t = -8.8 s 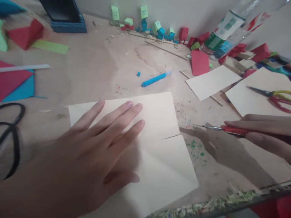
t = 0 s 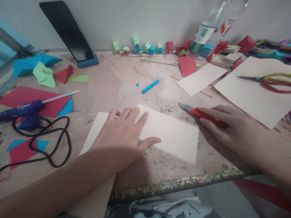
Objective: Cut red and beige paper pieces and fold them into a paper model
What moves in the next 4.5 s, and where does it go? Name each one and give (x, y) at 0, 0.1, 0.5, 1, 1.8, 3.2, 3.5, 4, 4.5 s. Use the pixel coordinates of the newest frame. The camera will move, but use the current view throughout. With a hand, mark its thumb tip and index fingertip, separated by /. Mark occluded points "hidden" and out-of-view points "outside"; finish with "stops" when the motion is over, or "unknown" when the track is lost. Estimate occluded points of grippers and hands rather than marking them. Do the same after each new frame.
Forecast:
large creased beige paper: (95, 170) (93, 171) (91, 166) (91, 166) (91, 166) (141, 140) (146, 141) (140, 141) (138, 143)
red utility knife: (203, 116) (204, 116) (205, 115) (205, 115) (205, 115) (197, 126) (183, 126) (173, 120) (178, 108)
small beige paper square: hidden hidden (145, 121) (147, 120) (141, 117) (160, 121) stops
small beige paper square: hidden hidden (175, 120) (174, 117) (178, 114) (177, 113) (177, 113) (174, 106) (181, 93)
left hand: (156, 138)/(145, 115) (150, 131)/(142, 114) (150, 137)/(151, 116) (148, 134)/(148, 115) (153, 145)/(156, 128) (141, 137)/(140, 117) (140, 143)/(135, 111) (133, 152)/(130, 117) (136, 158)/(136, 122)

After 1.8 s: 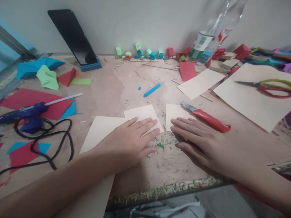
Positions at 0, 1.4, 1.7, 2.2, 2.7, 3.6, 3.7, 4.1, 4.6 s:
large creased beige paper: (93, 170) (144, 143) (149, 143) (143, 143) (142, 146) (175, 175) hidden (152, 111) (146, 108)
red utility knife: (207, 118) (199, 129) (185, 129) (175, 123) (180, 111) (165, 111) stops
small beige paper square: (144, 120) (163, 124) stops
small beige paper square: (179, 117) (179, 116) (179, 116) (176, 109) (182, 97) (189, 94) stops
left hand: (156, 148)/(158, 131) (144, 140)/(143, 120) (143, 146)/(137, 114) (135, 155)/(132, 119) (139, 162)/(139, 125) (107, 112)/(141, 124) (115, 110)/(144, 112) (149, 115)/(147, 111) (134, 108)/(102, 75)
right hand: (181, 143)/(171, 130) (206, 134)/(189, 126) (191, 130)/(177, 130) (180, 127)/(169, 124) (183, 114)/(175, 109) (165, 131)/(160, 132) (169, 119)/(168, 122) (163, 115)/(165, 120) (165, 111)/(166, 81)

